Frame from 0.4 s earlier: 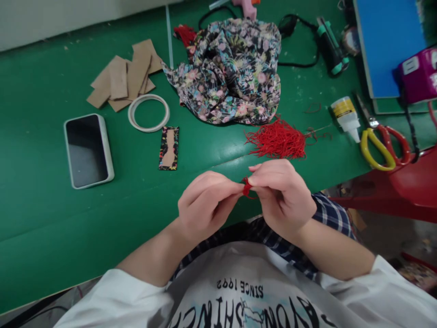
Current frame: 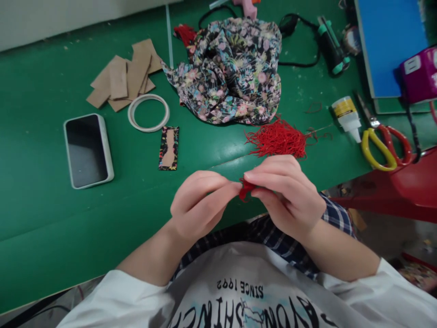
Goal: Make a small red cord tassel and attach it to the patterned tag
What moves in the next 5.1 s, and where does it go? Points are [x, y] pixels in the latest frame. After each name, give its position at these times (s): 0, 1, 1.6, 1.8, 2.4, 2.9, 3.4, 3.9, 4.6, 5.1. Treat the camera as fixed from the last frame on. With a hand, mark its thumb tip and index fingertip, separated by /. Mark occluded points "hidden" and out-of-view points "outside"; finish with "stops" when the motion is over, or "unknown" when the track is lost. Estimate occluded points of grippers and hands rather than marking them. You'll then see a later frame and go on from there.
left hand: [228, 190]/[239, 190] [231, 191]/[242, 191] [235, 191]/[242, 190] [233, 191]/[241, 190] [233, 189]/[239, 188] [231, 188]/[237, 186] [232, 190]/[241, 192] [230, 191]/[242, 191] [232, 189]/[241, 189] [244, 188]/[248, 185]
right hand: [254, 192]/[246, 182] [255, 190]/[246, 185] [258, 185]/[248, 183] [266, 183]/[262, 176] [259, 183]/[252, 182] [271, 185]/[263, 187] [252, 191]/[243, 186] [257, 189]/[249, 186] [256, 190]/[250, 190] [258, 180]/[252, 178]

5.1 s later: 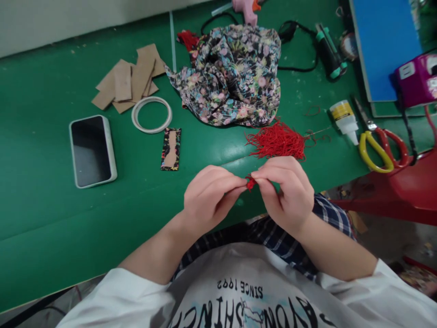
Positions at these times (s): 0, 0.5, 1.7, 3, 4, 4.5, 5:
small red cord tassel: [251, 183] [257, 172] [242, 175] [254, 202] [226, 214] [227, 202] [242, 181]
left hand: [243, 188]/[247, 185] [231, 172]/[236, 172] [245, 181]/[250, 165] [254, 191]/[241, 174] [237, 191]/[237, 189] [221, 185]/[238, 189] [227, 192]/[225, 170]
right hand: [257, 180]/[251, 178] [269, 165]/[260, 166] [254, 177]/[249, 167] [273, 182]/[255, 179] [246, 202]/[221, 176] [241, 178]/[238, 181] [241, 172]/[239, 179]

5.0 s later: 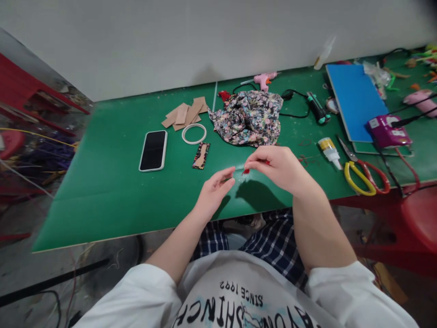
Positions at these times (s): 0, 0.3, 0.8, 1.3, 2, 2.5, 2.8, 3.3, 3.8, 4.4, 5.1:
small red cord tassel: [247, 170] [243, 169] [244, 168] [239, 183] [240, 171] [241, 170] [247, 157] [249, 163] [250, 166] [207, 174] [197, 172]
left hand: [236, 181]/[237, 169] [249, 174]/[247, 162] [247, 172]/[246, 168] [245, 171]/[246, 170] [248, 173]/[248, 172] [245, 177]/[245, 173] [231, 163]/[236, 155] [250, 164]/[252, 161] [244, 183]/[247, 179] [208, 179]/[209, 167] [176, 186]/[181, 181]
right hand: [246, 164]/[245, 169] [246, 163]/[244, 168] [249, 159]/[246, 162] [253, 149]/[250, 138] [237, 165]/[239, 164] [243, 156]/[246, 156] [246, 153]/[249, 153] [248, 152]/[251, 152] [253, 143]/[254, 146] [204, 156]/[209, 156] [198, 159]/[200, 160]

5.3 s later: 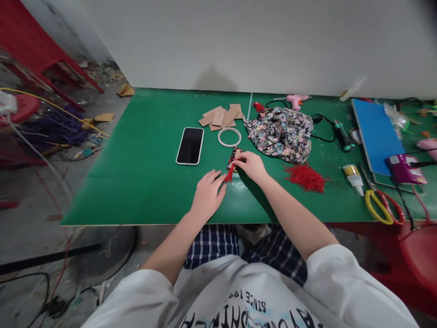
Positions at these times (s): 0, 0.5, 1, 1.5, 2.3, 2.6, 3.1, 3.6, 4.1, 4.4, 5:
small red cord tassel: [229, 174] [231, 172] [230, 175] [228, 177] [229, 184] [230, 178] [229, 184] [229, 183] [230, 182] [230, 182] [232, 173]
left hand: [225, 185]/[226, 176] [237, 186]/[234, 172] [233, 189]/[234, 179] [235, 185]/[235, 176] [222, 180]/[222, 178] [231, 181]/[232, 173] [226, 178]/[225, 175] [231, 175]/[229, 175] [228, 174]/[228, 175] [234, 176]/[232, 174] [230, 170]/[228, 171]
right hand: [234, 161]/[234, 162] [233, 163]/[233, 163] [231, 165]/[231, 165] [231, 168]/[231, 168] [231, 166]/[231, 167] [231, 166]/[231, 167] [230, 167]/[231, 167] [231, 166]/[231, 167] [232, 171]/[229, 167] [232, 167]/[231, 165] [232, 172]/[229, 163]

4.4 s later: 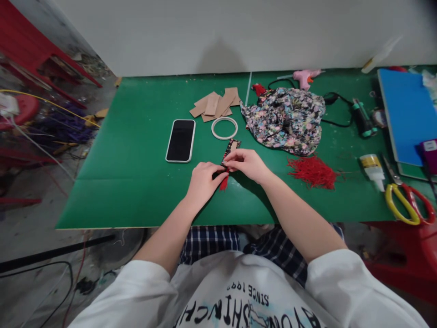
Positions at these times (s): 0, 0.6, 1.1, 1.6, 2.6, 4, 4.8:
small red cord tassel: [224, 180] [225, 171] [226, 172] [223, 169] [218, 174] [225, 173] [222, 173]
left hand: [228, 173]/[227, 171] [223, 168]/[222, 168] [219, 165]/[218, 166] [220, 162]/[223, 163] [220, 162]/[225, 165] [229, 173]/[228, 172] [226, 173]/[226, 171]

